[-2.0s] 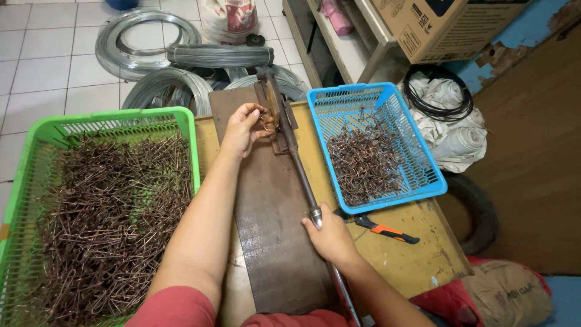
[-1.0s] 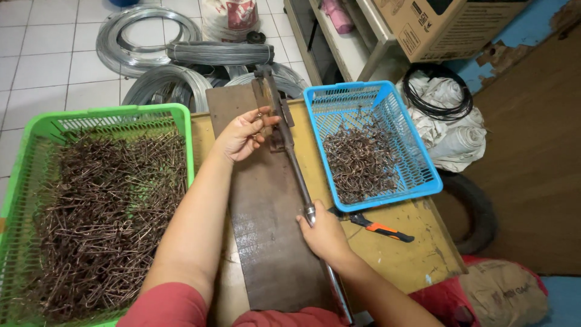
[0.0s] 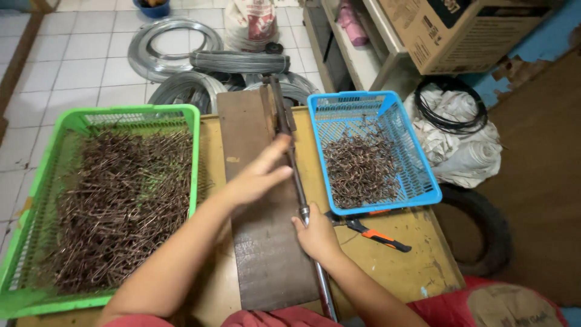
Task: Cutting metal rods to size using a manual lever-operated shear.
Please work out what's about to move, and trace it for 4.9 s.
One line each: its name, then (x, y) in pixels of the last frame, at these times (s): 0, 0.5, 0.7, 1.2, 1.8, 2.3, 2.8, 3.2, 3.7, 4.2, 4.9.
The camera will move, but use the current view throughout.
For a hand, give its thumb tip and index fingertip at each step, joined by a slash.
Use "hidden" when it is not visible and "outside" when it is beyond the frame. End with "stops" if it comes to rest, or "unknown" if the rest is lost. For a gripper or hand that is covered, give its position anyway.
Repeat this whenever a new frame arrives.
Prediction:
long steel shear lever: (304, 213) (307, 212) (308, 213) (310, 211) (311, 210) (307, 215) (309, 205) (306, 173) (298, 180) (298, 195) (295, 201)
small bent copper-colored rod: hidden hidden hidden hidden (159, 165) (164, 155) (214, 139) (254, 123) (265, 122) (271, 121) (273, 122)
left hand: (289, 170)/(287, 138) (182, 177)/(174, 171) (193, 178)/(178, 174) (186, 186)/(178, 188) (168, 165)/(173, 164) (154, 144)/(164, 146) (208, 131)/(211, 132) (247, 118)/(248, 118) (259, 118)/(260, 120) (266, 118)/(267, 120) (269, 118)/(269, 120)
right hand: (294, 219)/(305, 215) (296, 219)/(306, 214) (297, 220)/(307, 217) (299, 217)/(309, 212) (300, 216)/(308, 213) (296, 218)/(310, 194) (301, 207)/(306, 184) (298, 182)/(297, 157) (289, 191)/(291, 164) (288, 198)/(295, 176) (286, 200)/(293, 179)

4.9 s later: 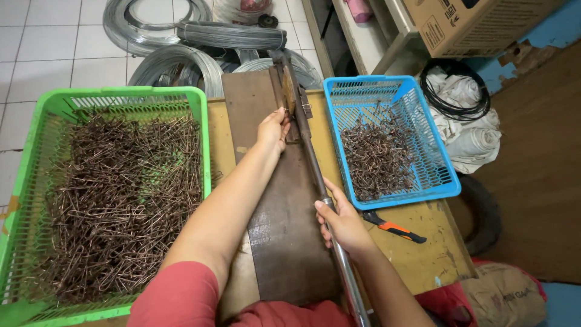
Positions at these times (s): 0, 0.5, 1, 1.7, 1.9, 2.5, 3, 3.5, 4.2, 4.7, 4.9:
left hand: (283, 106)/(282, 109) (283, 106)/(279, 110) (370, 186)/(376, 155) (360, 190)/(369, 161) (359, 190)/(369, 162) (356, 184)/(366, 155) (357, 185)/(364, 157) (359, 185)/(363, 157) (361, 180)/(362, 154) (356, 180)/(365, 156) (352, 179)/(362, 155)
right hand: (318, 203)/(321, 179) (318, 202)/(322, 178) (316, 203)/(322, 190) (309, 208)/(316, 214) (310, 211)/(317, 220) (312, 207)/(318, 215) (313, 208)/(317, 216) (315, 212)/(330, 204) (309, 211)/(322, 198) (312, 207)/(322, 207) (310, 207)/(322, 209)

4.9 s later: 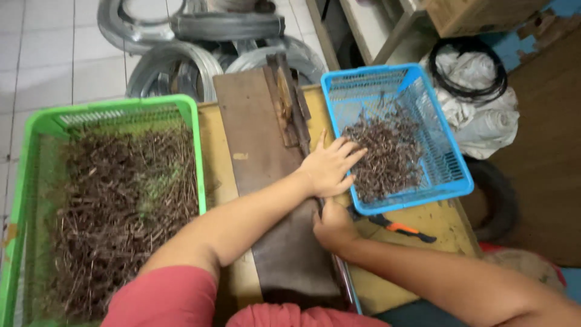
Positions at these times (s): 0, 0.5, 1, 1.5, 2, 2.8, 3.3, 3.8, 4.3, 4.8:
long steel shear lever: (320, 202) (321, 199) (325, 216) (325, 214) (324, 217) (343, 201) (341, 209) (333, 206) (332, 205) (324, 206)
small bent copper-colored rod: (282, 114) (282, 114) (279, 112) (278, 111) (277, 113) (288, 128) (290, 117) (287, 113) (289, 116) hidden
left hand: (353, 179)/(363, 152) (351, 163)/(349, 145) (275, 113)/(274, 109) (276, 116)/(275, 104) (274, 116)/(276, 110) (281, 126)/(285, 126) (285, 107)/(283, 110) (286, 100)/(283, 108) (290, 109)/(289, 110) (364, 152)/(356, 141)
right hand: (313, 206)/(325, 207) (316, 207)/(322, 196) (312, 215)/(318, 181) (313, 215)/(324, 184) (309, 215)/(323, 184) (330, 211)/(337, 179) (327, 215)/(335, 192) (321, 210)/(325, 196) (320, 210)/(334, 183) (312, 209)/(326, 190)

